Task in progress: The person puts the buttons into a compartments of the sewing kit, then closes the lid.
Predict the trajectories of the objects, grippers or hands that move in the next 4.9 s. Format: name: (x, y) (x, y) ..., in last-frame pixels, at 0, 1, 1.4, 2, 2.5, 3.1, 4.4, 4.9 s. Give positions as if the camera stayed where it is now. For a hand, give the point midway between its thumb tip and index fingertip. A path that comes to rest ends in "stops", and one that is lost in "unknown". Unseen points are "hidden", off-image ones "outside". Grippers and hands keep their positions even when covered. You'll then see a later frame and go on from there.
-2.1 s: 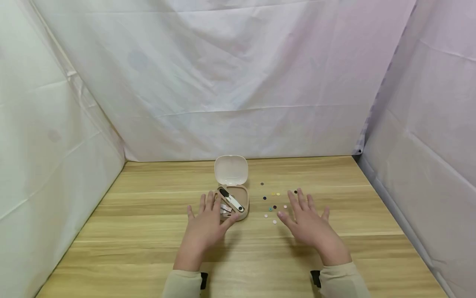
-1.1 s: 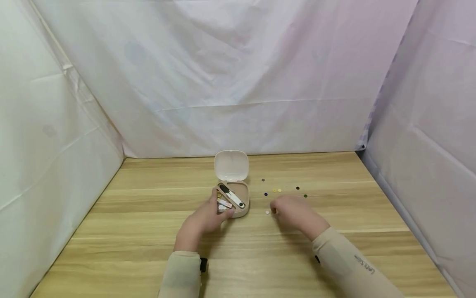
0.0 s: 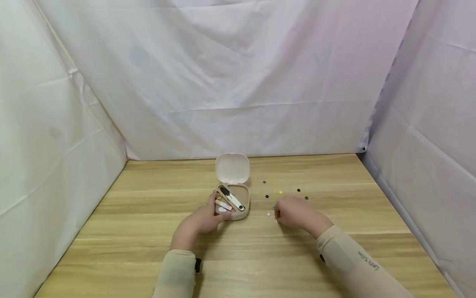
white button: hidden (267, 199) (260, 197) (248, 197) (246, 201) stops
right hand: (280, 224) (271, 203) (261, 199) (248, 199) (247, 203) (248, 198) (289, 199) (301, 219)

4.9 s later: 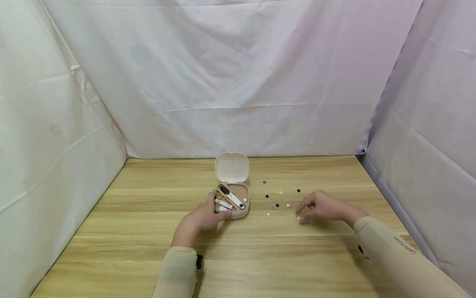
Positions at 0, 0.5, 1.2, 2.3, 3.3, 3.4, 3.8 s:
pale yellow button: (299, 218) (299, 218) (298, 218) (269, 197) (242, 194) stops
right hand: (300, 219) (300, 221) (300, 221) (270, 201) (242, 198) stops

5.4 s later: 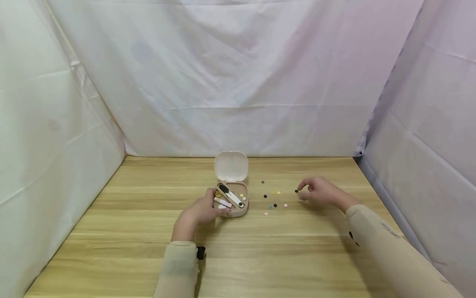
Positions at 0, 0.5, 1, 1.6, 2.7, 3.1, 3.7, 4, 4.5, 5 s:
dark green button: (304, 199) (304, 199) (304, 199) (304, 199) (301, 197) (297, 194) (290, 190) (285, 186) (274, 180) (259, 180)
right hand: (300, 195) (306, 200) (305, 201) (305, 202) (304, 201) (300, 196) (292, 192) (287, 189) (276, 183) (260, 183)

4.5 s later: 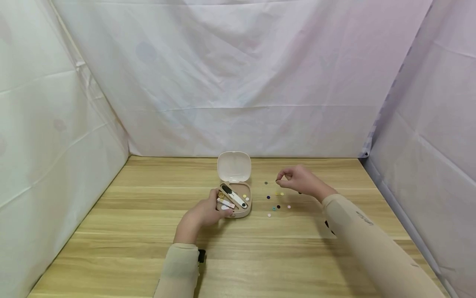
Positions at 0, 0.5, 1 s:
dark green button: (277, 181) (262, 181) (252, 183)
right hand: (279, 184) (263, 184) (254, 185)

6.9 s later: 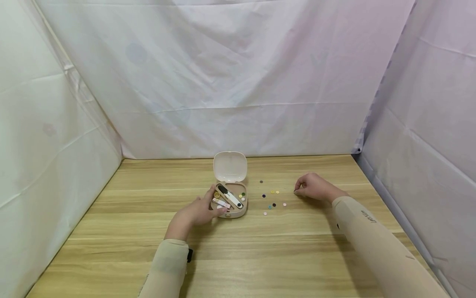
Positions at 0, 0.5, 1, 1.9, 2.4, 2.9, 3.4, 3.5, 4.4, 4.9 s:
black button: (295, 191) (295, 191) (295, 192) (288, 189) (276, 187) (263, 187) (253, 188) (251, 188) (242, 190) (243, 192)
right hand: (297, 194) (298, 194) (298, 194) (291, 190) (278, 190) (265, 190) (254, 190) (252, 190) (243, 193) (244, 190)

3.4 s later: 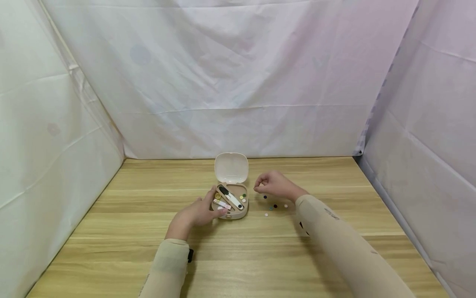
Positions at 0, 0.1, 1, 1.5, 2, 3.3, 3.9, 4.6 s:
black button: (254, 189) (252, 189) (243, 191) stops
right hand: (256, 191) (253, 191) (244, 194) (245, 191) (249, 189) (267, 194) (276, 200) (283, 205)

